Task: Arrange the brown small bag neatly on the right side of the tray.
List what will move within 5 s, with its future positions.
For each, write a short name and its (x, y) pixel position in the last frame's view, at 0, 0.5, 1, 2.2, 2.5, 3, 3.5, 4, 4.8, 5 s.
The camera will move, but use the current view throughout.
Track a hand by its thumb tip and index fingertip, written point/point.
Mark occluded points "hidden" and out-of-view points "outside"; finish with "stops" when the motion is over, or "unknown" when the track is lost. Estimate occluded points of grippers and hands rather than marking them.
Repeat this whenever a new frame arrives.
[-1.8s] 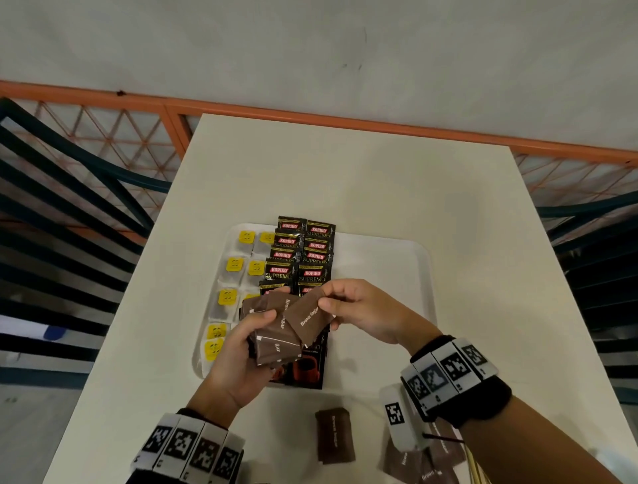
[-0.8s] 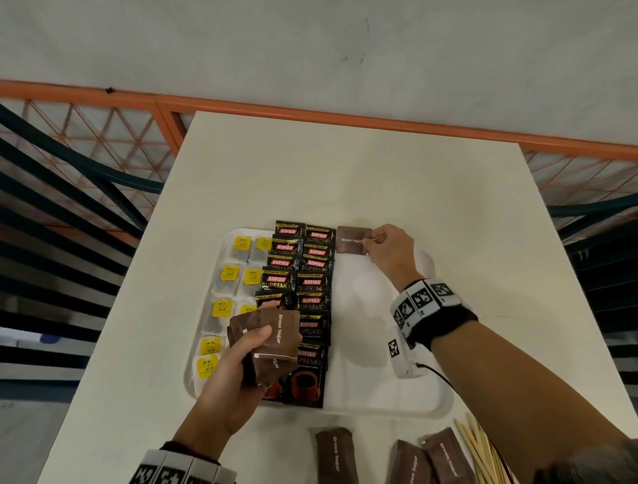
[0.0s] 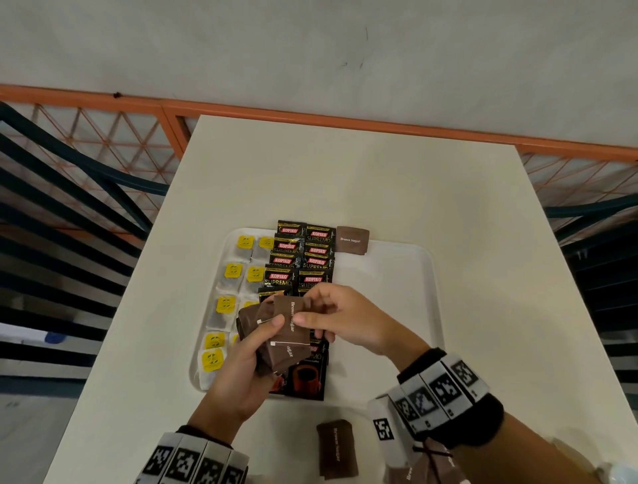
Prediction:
stack of brown sugar sachets: (273, 336) (278, 337) (273, 334) (273, 328) (255, 326) (264, 330) (264, 331) (271, 334) (278, 344) (276, 343)
brown sugar sachet: (291, 319) (321, 303) (322, 289) (352, 248) (352, 245) (352, 245) hidden hidden hidden hidden
brown sugar sachet: hidden hidden hidden (294, 327) (286, 324) (350, 266) (352, 257) stops
brown sugar sachet: hidden hidden hidden hidden hidden (269, 320) (270, 321) (280, 323) (317, 301) (350, 276)
left hand: (285, 321)/(296, 303) (296, 339)/(295, 297) (283, 328)/(287, 294) (272, 327)/(278, 292) (271, 324)/(270, 291) (274, 324)/(272, 287) (278, 326)/(275, 290) (284, 327)/(280, 292) (286, 343)/(297, 314) (282, 343)/(291, 308)
right hand: (293, 316)/(298, 309) (322, 295)/(320, 275) (334, 294)/(328, 290) (349, 250)/(353, 254) (294, 326)/(302, 330) (359, 270)/(359, 265) (360, 257)/(364, 246) (341, 260)/(346, 259) (327, 304)/(326, 303) (359, 281)/(358, 279)

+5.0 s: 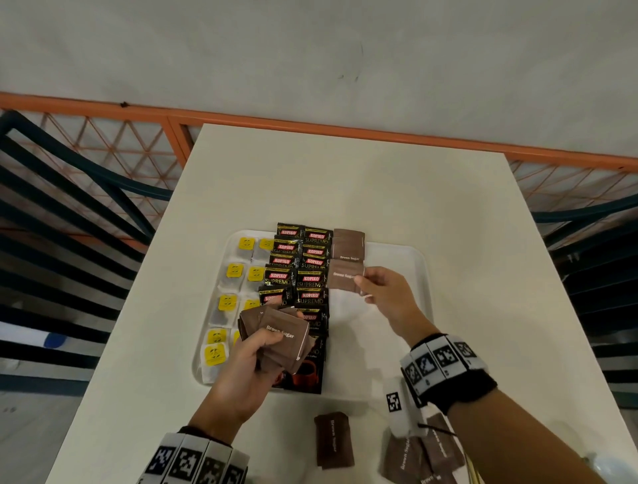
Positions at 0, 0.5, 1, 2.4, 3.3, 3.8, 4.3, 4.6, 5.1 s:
stack of brown sugar sachets: (276, 336) (274, 337) (276, 334) (277, 340) (272, 335) (273, 347) (273, 348) (276, 349) (278, 346)
brown sugar sachet: (283, 333) (281, 331) (286, 324) (348, 272) (346, 275) (346, 275) hidden hidden hidden
brown sugar sachet: hidden hidden hidden (295, 343) (298, 332) (335, 307) (348, 282) (345, 284) (345, 288)
left hand: (282, 336)/(290, 304) (285, 337)/(290, 301) (287, 330)/(289, 299) (285, 340)/(283, 303) (291, 336)/(283, 302) (287, 347)/(288, 316) (287, 347)/(287, 311) (290, 350)/(287, 311) (300, 345)/(301, 323)
right hand: (355, 280)/(354, 278) (356, 262)/(362, 263) (356, 263)/(363, 264) (358, 271)/(359, 276) (306, 333)/(304, 335) (346, 313)/(349, 308) (359, 284)/(360, 282) (359, 284)/(371, 277) (301, 350)/(303, 337)

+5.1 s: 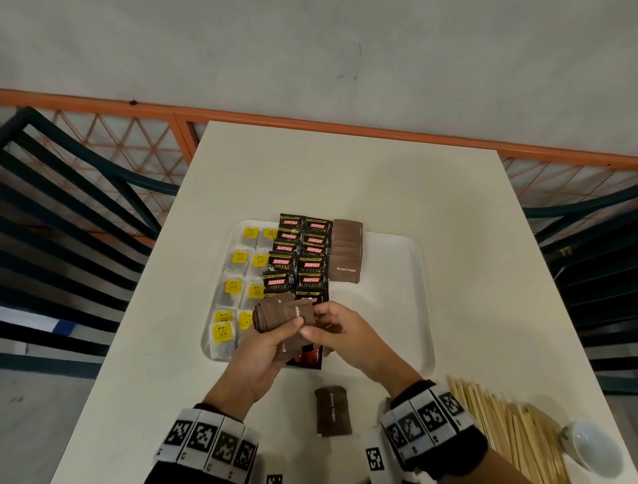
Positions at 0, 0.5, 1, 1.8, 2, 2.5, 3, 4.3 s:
stack of brown sugar sachets: (281, 321) (280, 325) (271, 328) (280, 327) (282, 328) (270, 330) (267, 340) (260, 324)
brown sugar sachet: hidden (310, 327) (340, 293) (344, 279) (343, 276) (343, 276) (343, 276) hidden
brown sugar sachet: hidden hidden hidden (288, 316) (294, 318) (298, 322) (342, 302) (343, 293)
left hand: (302, 321)/(302, 301) (298, 323)/(299, 308) (288, 320)/(289, 308) (293, 327)/(297, 312) (297, 327)/(300, 313) (292, 328)/(289, 311) (281, 324)/(289, 312) (282, 322)/(279, 302)
right hand: (303, 325)/(304, 314) (309, 322)/(303, 296) (356, 294)/(355, 295) (357, 273)/(364, 276) (336, 273)/(335, 276) (313, 325)/(314, 315) (353, 305)/(356, 302) (300, 338)/(304, 333)

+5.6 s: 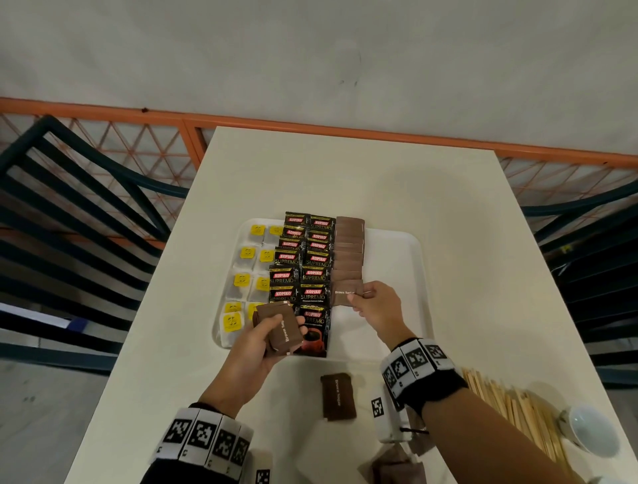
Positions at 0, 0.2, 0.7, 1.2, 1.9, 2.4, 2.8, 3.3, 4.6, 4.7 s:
stack of brown sugar sachets: (279, 327) (281, 329) (281, 322) (282, 325) (283, 331) (290, 329) (282, 334) (286, 342) (290, 342) (293, 344)
brown sugar sachet: hidden hidden (300, 325) (318, 325) (349, 302) (345, 303) (347, 302) (347, 302) hidden hidden
brown sugar sachet: hidden hidden hidden hidden hidden (300, 326) (310, 326) (340, 333) (347, 316) (347, 316)
left hand: (281, 315)/(292, 304) (287, 317)/(294, 302) (296, 317)/(295, 302) (305, 334)/(303, 310) (287, 323)/(297, 309) (299, 327)/(302, 313) (303, 330)/(303, 312) (300, 334)/(306, 318) (309, 343)/(310, 331) (311, 346)/(313, 335)
right hand: (349, 294)/(356, 294) (350, 293)/(363, 290) (308, 314)/(308, 318) (320, 325)/(320, 317) (351, 301)/(358, 302) (344, 297)/(354, 292) (321, 321)/(321, 317) (345, 331)/(349, 333) (322, 344)/(325, 339) (328, 359)/(332, 354)

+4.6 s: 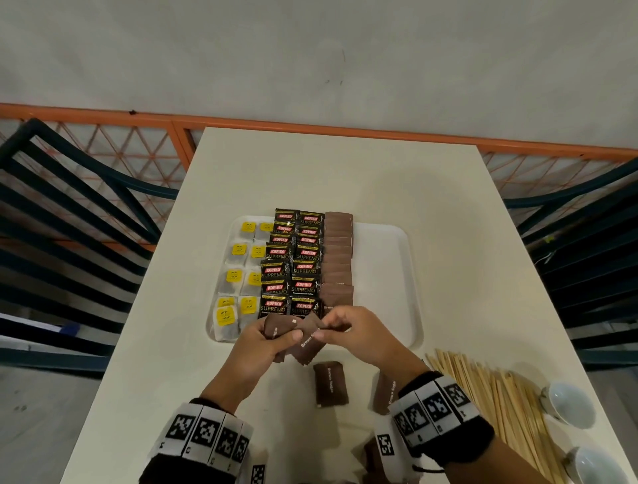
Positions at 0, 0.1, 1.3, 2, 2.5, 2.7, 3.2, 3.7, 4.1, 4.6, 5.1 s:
stack of brown sugar sachets: (282, 331) (285, 333) (305, 348) hidden hidden hidden hidden hidden hidden hidden hidden
brown sugar sachet: (307, 339) (311, 348) (336, 310) hidden hidden hidden hidden hidden hidden hidden hidden
brown sugar sachet: hidden hidden (307, 352) (333, 328) (334, 328) (334, 328) (334, 328) (334, 328) (334, 328) (334, 328) hidden
small pile of brown sugar sachets: (330, 383) (330, 383) (330, 383) (332, 384) (328, 397) (325, 404) (334, 405) (358, 410) (352, 413) (334, 404) (294, 360)
loose bunch of brown sugar sachets: (386, 392) (386, 392) (386, 392) (386, 392) (395, 400) (379, 404) (396, 432) (426, 475) (401, 464) (395, 482) (347, 388)
few dark brown sugar sachets: (373, 458) (373, 458) (373, 458) (373, 458) (373, 458) (373, 458) (373, 458) (373, 458) outside (379, 476) hidden
left hand: (300, 332)/(301, 320) (303, 335)/(304, 324) (313, 346)/(306, 328) (324, 376)/(325, 354) (329, 399)/(327, 371) (324, 405)/(322, 383) (331, 406)/(328, 389) (361, 413)/(359, 387) (356, 423)/(353, 380) (342, 414)/(341, 384) (317, 354)/(310, 329)
right hand: (314, 333)/(315, 327) (319, 347)/(323, 342) (314, 339)/(312, 334) (346, 323)/(354, 323) (381, 398)/(406, 365) (370, 404)/(382, 364) (377, 427)/(394, 371) (403, 422)/(402, 408) outside/(380, 396) (382, 459)/(371, 431) (322, 357)/(328, 342)

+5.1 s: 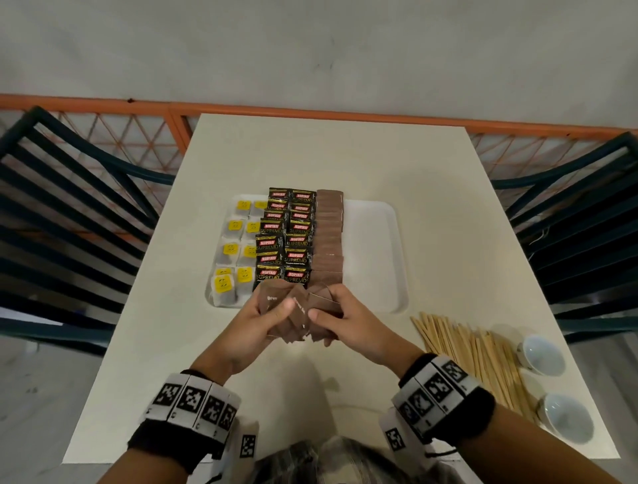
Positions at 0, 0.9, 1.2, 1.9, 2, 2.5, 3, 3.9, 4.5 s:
small pile of brown sugar sachets: (283, 309) (274, 309) (271, 317) (266, 312) (266, 315) (246, 314) (245, 317) (258, 324) (251, 319)
brown sugar sachet: hidden hidden hidden (280, 297) (284, 301) (326, 285) (320, 297) hidden hidden
brown sugar sachet: hidden hidden hidden hidden hidden (252, 307) (253, 309) (296, 284) (322, 297)
left hand: (303, 301)/(299, 287) (290, 302)/(305, 292) (287, 315)/(296, 305) (280, 306)/(290, 280) (283, 308)/(290, 282) (252, 307)/(266, 291) (256, 311)/(260, 295) (277, 312)/(280, 303) (255, 312)/(269, 294)
right hand: (310, 311)/(315, 299) (259, 342)/(266, 265) (258, 347)/(255, 286) (285, 306)/(286, 276) (287, 309)/(292, 296) (338, 286)/(339, 283) (331, 295)/(335, 284) (303, 284)/(301, 275) (329, 293)/(326, 285)

